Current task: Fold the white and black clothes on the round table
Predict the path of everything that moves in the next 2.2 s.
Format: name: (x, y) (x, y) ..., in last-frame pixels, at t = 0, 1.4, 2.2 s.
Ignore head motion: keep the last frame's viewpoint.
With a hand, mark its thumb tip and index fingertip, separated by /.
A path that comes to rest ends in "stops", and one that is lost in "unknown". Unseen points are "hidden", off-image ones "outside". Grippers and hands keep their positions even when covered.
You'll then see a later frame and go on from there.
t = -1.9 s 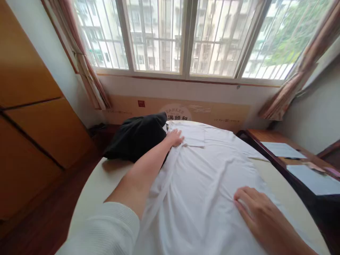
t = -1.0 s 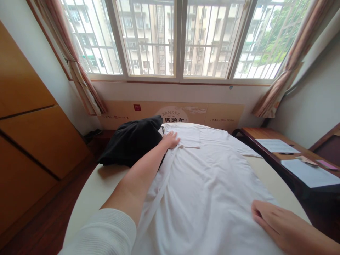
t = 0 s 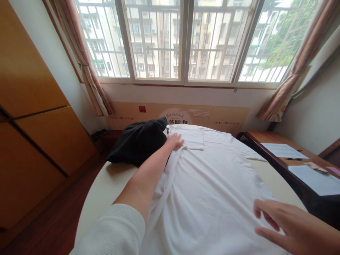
white T-shirt: (207, 184) (213, 184) (217, 187)
left hand: (184, 140)/(182, 135) (165, 218)/(166, 206) outside
right hand: (250, 232)/(252, 226) (185, 200)/(184, 208) (184, 179)/(183, 177)

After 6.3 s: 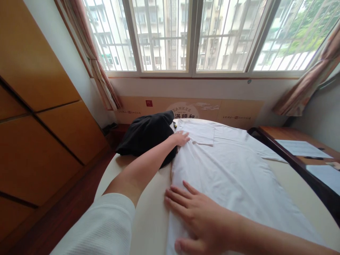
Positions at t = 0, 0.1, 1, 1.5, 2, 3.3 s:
right hand: (176, 251)/(164, 198) outside/(160, 212) unknown

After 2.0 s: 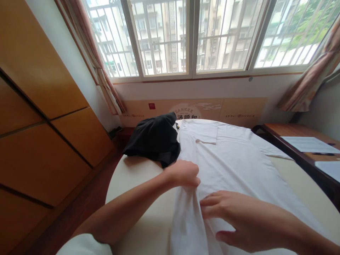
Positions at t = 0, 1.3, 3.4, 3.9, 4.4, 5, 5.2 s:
left hand: (198, 179)/(190, 179) (189, 178)/(186, 184) unknown
right hand: (217, 236)/(206, 227) (208, 187)/(220, 197) (219, 244)/(222, 241) unknown

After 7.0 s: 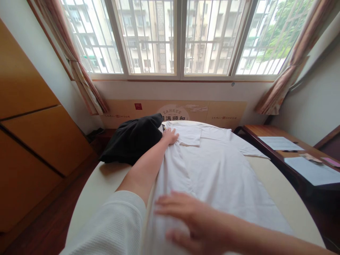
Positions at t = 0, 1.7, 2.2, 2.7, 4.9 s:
white T-shirt: (207, 181) (190, 177) (191, 175) (192, 176) (201, 180)
left hand: (178, 133)/(174, 128) (174, 128)/(175, 133) (188, 134)/(187, 133) (179, 128)/(174, 127) unknown
right hand: (168, 223)/(155, 214) (181, 146)/(174, 135) (189, 154)/(182, 145) (215, 179)/(230, 179) (221, 165)/(220, 160)

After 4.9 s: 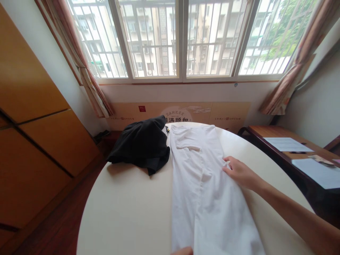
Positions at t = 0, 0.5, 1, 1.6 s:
right hand: (225, 166)/(224, 161) (224, 178)/(228, 175) (242, 240)/(238, 245) (245, 234)/(210, 197)

